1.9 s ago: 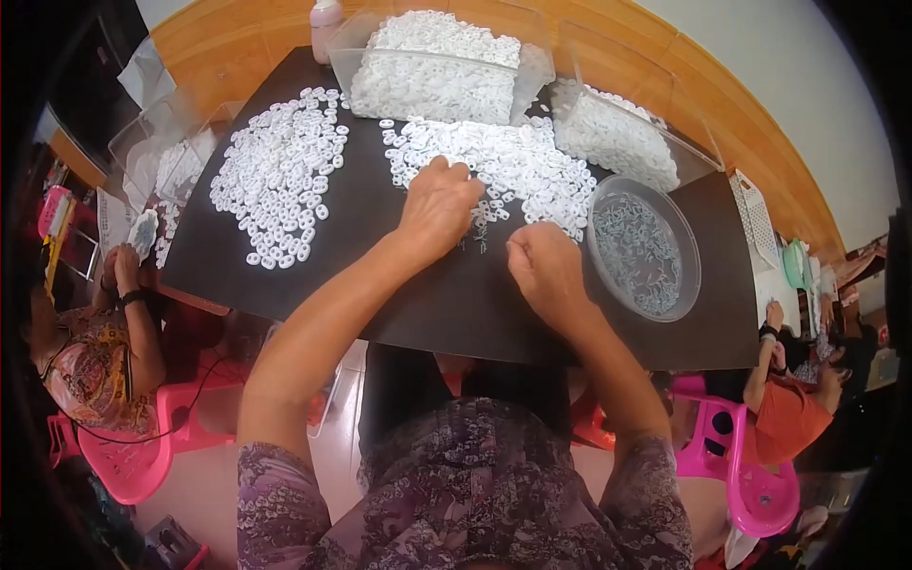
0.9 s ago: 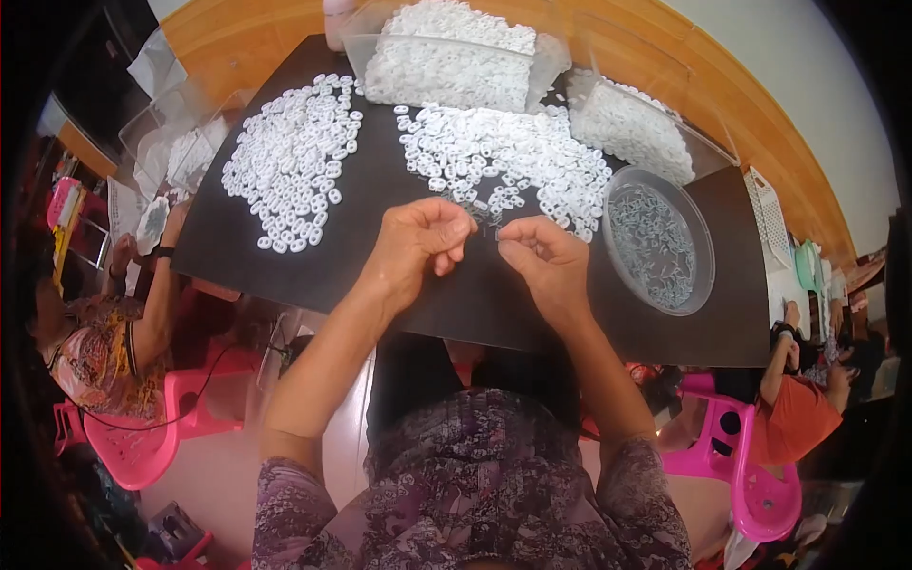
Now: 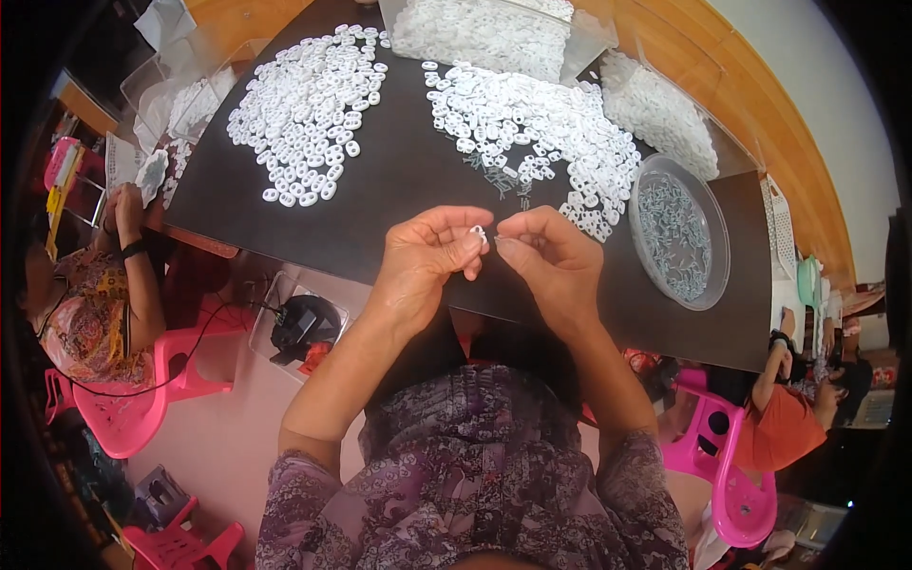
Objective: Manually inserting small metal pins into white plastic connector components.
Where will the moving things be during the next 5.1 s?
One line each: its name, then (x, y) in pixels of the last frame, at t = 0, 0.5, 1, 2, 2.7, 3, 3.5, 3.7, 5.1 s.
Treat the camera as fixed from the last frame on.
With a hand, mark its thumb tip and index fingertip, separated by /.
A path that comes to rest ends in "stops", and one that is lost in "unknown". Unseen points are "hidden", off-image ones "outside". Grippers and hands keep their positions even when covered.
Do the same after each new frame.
small metal pin: (494, 237) (491, 248) (480, 252) hidden (480, 241) (484, 235) (483, 237) (483, 237) (471, 236)
white oval connector cover: hidden hidden hidden hidden hidden hidden hidden (520, 139) (482, 233)
left hand: (479, 228)/(486, 225) (478, 248)/(484, 243) (472, 257)/(472, 250) (464, 248)/(462, 245) (466, 242)/(470, 240) (472, 232)/(475, 232) (470, 235)/(475, 235) (471, 237)/(476, 235) (461, 228)/(471, 227)
right hand: (506, 245)/(505, 231) (499, 256)/(500, 236) (487, 260)/(485, 243) (485, 244)/(483, 245) (524, 218)/(522, 214) (564, 170)/(562, 161) (533, 139)/(532, 132) (528, 144)/(526, 138) (488, 239)/(482, 225)

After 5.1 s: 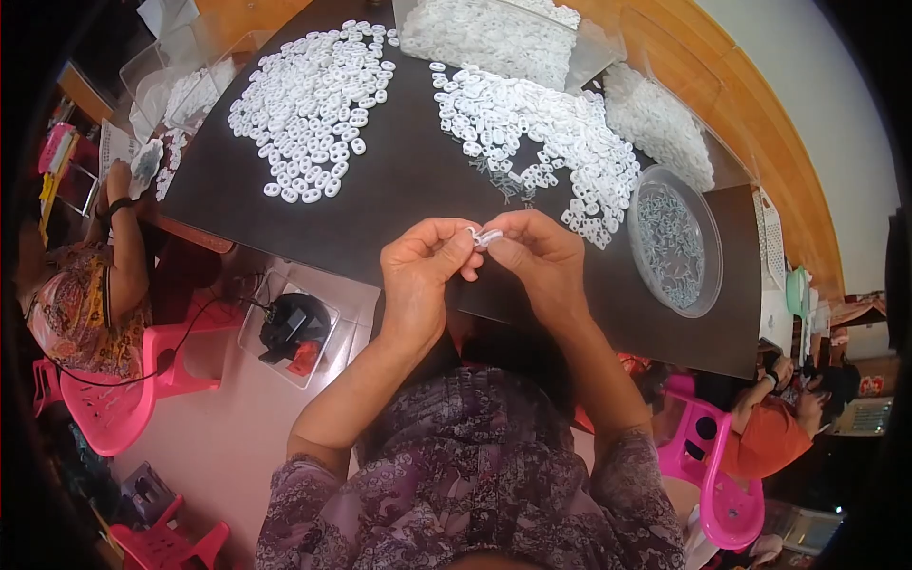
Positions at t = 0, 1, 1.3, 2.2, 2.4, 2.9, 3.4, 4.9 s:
white plastic connector piece: (472, 235) (470, 248) (469, 247) (470, 245) (467, 247) (462, 245) (467, 252) (459, 270)
white oval connector cover: (489, 237) (486, 237) (483, 238) (475, 236) (473, 238) (466, 235) (469, 240) (460, 255)
left hand: (468, 231)/(478, 230) (467, 248)/(471, 239) (466, 246)/(471, 239) (465, 243)/(469, 235) (464, 245)/(467, 220) (460, 243)/(465, 223) (457, 243)/(463, 224) (452, 259)/(457, 231)
right hand: (495, 243)/(488, 229) (497, 242)/(487, 223) (498, 243)/(485, 224) (487, 241)/(479, 226) (487, 241)/(479, 228) (478, 257)/(474, 230) (478, 257)/(476, 231) (476, 266)/(472, 243)

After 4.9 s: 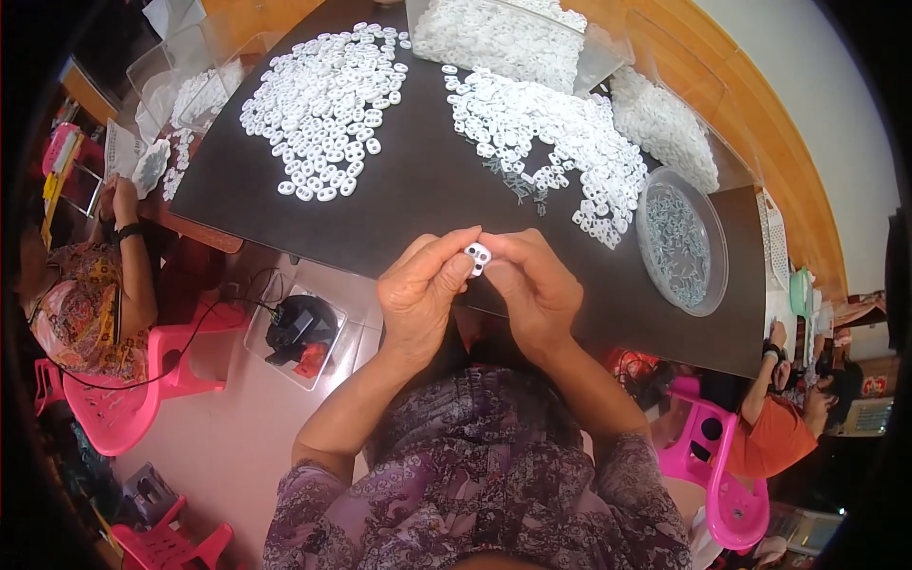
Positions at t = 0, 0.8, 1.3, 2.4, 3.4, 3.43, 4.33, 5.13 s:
white plastic connector piece: (476, 268) (471, 267) (470, 266) (468, 258) (703, 62) (703, 60) hidden hidden
white oval connector cover: (477, 254) (473, 255) (471, 255) (471, 254) (703, 62) (703, 60) hidden hidden
left hand: (470, 257)/(474, 230) (462, 256)/(466, 236) (457, 259)/(464, 241) (453, 252)/(462, 246) (467, 185)/(481, 174) (471, 184)/(484, 174) (505, 197)/(514, 191) (493, 207)/(501, 195)
right hand: (492, 264)/(489, 242) (469, 277)/(480, 242) (469, 273)/(478, 244) (469, 261)/(475, 241) (709, 61)/(712, 56) (706, 61)/(709, 55) (555, 208)/(555, 195) (545, 218)/(555, 216)

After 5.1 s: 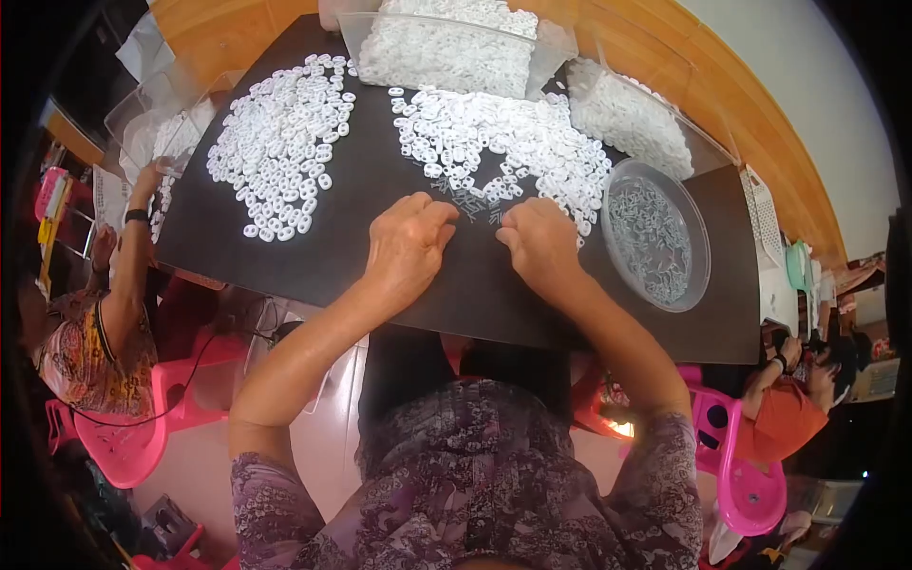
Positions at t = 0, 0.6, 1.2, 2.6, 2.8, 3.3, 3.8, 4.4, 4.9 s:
white plastic connector piece: hidden hidden hidden (459, 263) (458, 265) (449, 262) (435, 255) (409, 244) (417, 232)
small metal pin: hidden hidden (485, 264) (470, 259) (467, 261) (454, 256) (441, 252) (416, 238) (424, 227)
left hand: (445, 227)/(450, 214) (473, 183)/(473, 180) (468, 181)/(470, 177) (455, 258)/(459, 266) (455, 262)/(456, 266) (448, 265)/(445, 266) (431, 250)/(436, 253) (400, 238)/(407, 240) (409, 228)/(415, 230)
right hand: (503, 230)/(512, 227) (524, 252)/(524, 247) (494, 267)/(495, 259) (479, 267)/(483, 245) (474, 269)/(477, 249) (465, 261)/(464, 259) (460, 248)/(457, 245) (429, 198)/(405, 168) (464, 212)/(450, 193)

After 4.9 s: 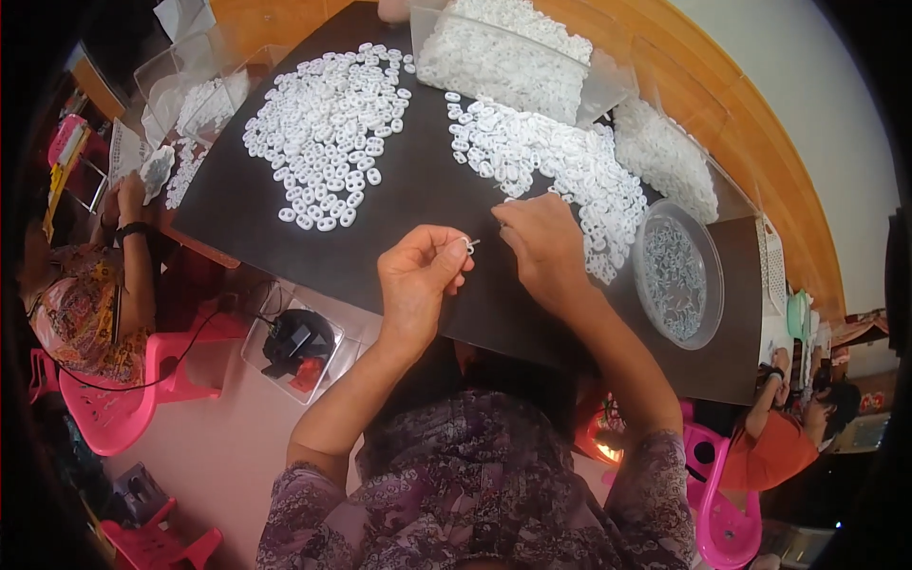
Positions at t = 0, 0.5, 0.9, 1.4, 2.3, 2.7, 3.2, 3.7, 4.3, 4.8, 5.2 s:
white plastic connector piece: (467, 247) (485, 253) (482, 251) (480, 254) (478, 256) (457, 256) (468, 260) (467, 267) (464, 267) (468, 269) (474, 272)
small metal pin: (476, 242) (484, 245) (490, 247) (489, 251) (486, 251) (464, 249) (476, 254) (475, 262) (469, 264) hidden hidden
white oval connector cover: hidden hidden hidden hidden (471, 196) (468, 213) (487, 243) (483, 250) (475, 254) (472, 261) (478, 264)
left hand: (461, 241)/(465, 244) (483, 252)/(485, 256) (475, 247)/(478, 251) (476, 250)/(479, 252) (471, 251)/(475, 253) (451, 251)/(455, 251) (466, 259)/(468, 246) (467, 269)/(469, 257) (465, 271)/(465, 259) (472, 273)/(467, 243) (470, 268)/(474, 245)
right hand: (512, 233)/(503, 212) (497, 253)/(499, 255) (518, 183)/(518, 184) (503, 173)/(512, 177) (476, 199)/(487, 199) (478, 214)/(482, 204) (498, 245)/(489, 228) (494, 251)/(486, 238) (488, 257)/(479, 243) (487, 262)/(478, 251) (486, 285)/(484, 256)

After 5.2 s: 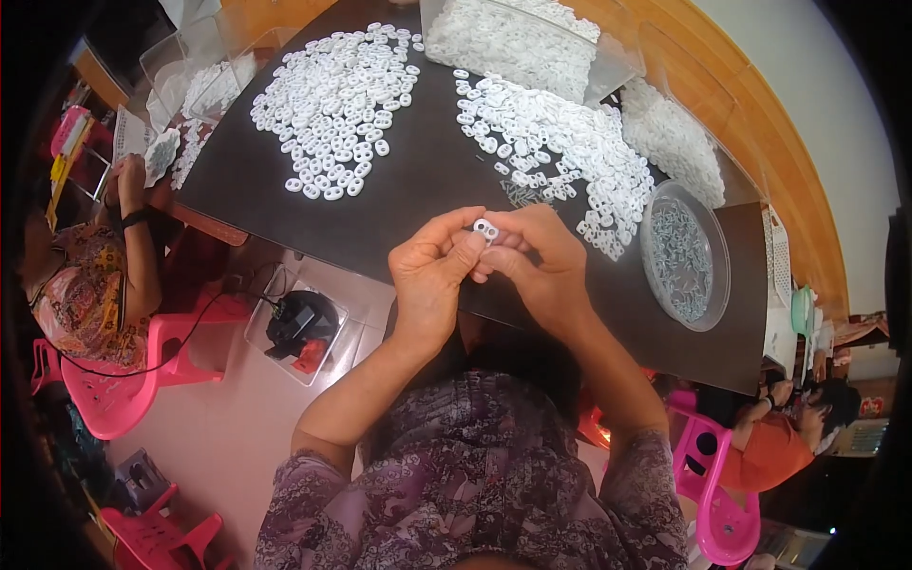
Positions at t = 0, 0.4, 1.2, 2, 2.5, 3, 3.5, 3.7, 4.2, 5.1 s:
white plastic connector piece: (482, 238) (487, 240) (491, 247) (499, 245) (724, 110) hidden hidden hidden hidden hidden
white oval connector cover: (486, 229) (488, 231) (494, 243) (501, 243) (724, 110) hidden hidden hidden hidden hidden
left hand: (478, 233)/(482, 211) (479, 235)/(482, 217) (482, 242)/(486, 227) (488, 237)/(495, 232) (453, 158)/(455, 152) (449, 138)/(452, 131) (474, 144)/(479, 142) (473, 145)/(480, 142) (438, 147)/(445, 137) (471, 156)/(457, 148)
right hand: (494, 251)/(492, 221) (499, 243)/(499, 218) (494, 251)/(506, 228) (509, 247)/(511, 234) (724, 111)/(726, 106) (487, 167)/(491, 165) (480, 168)/(484, 166) (469, 174)/(476, 171) (469, 181)/(469, 170) (520, 203)/(526, 200)

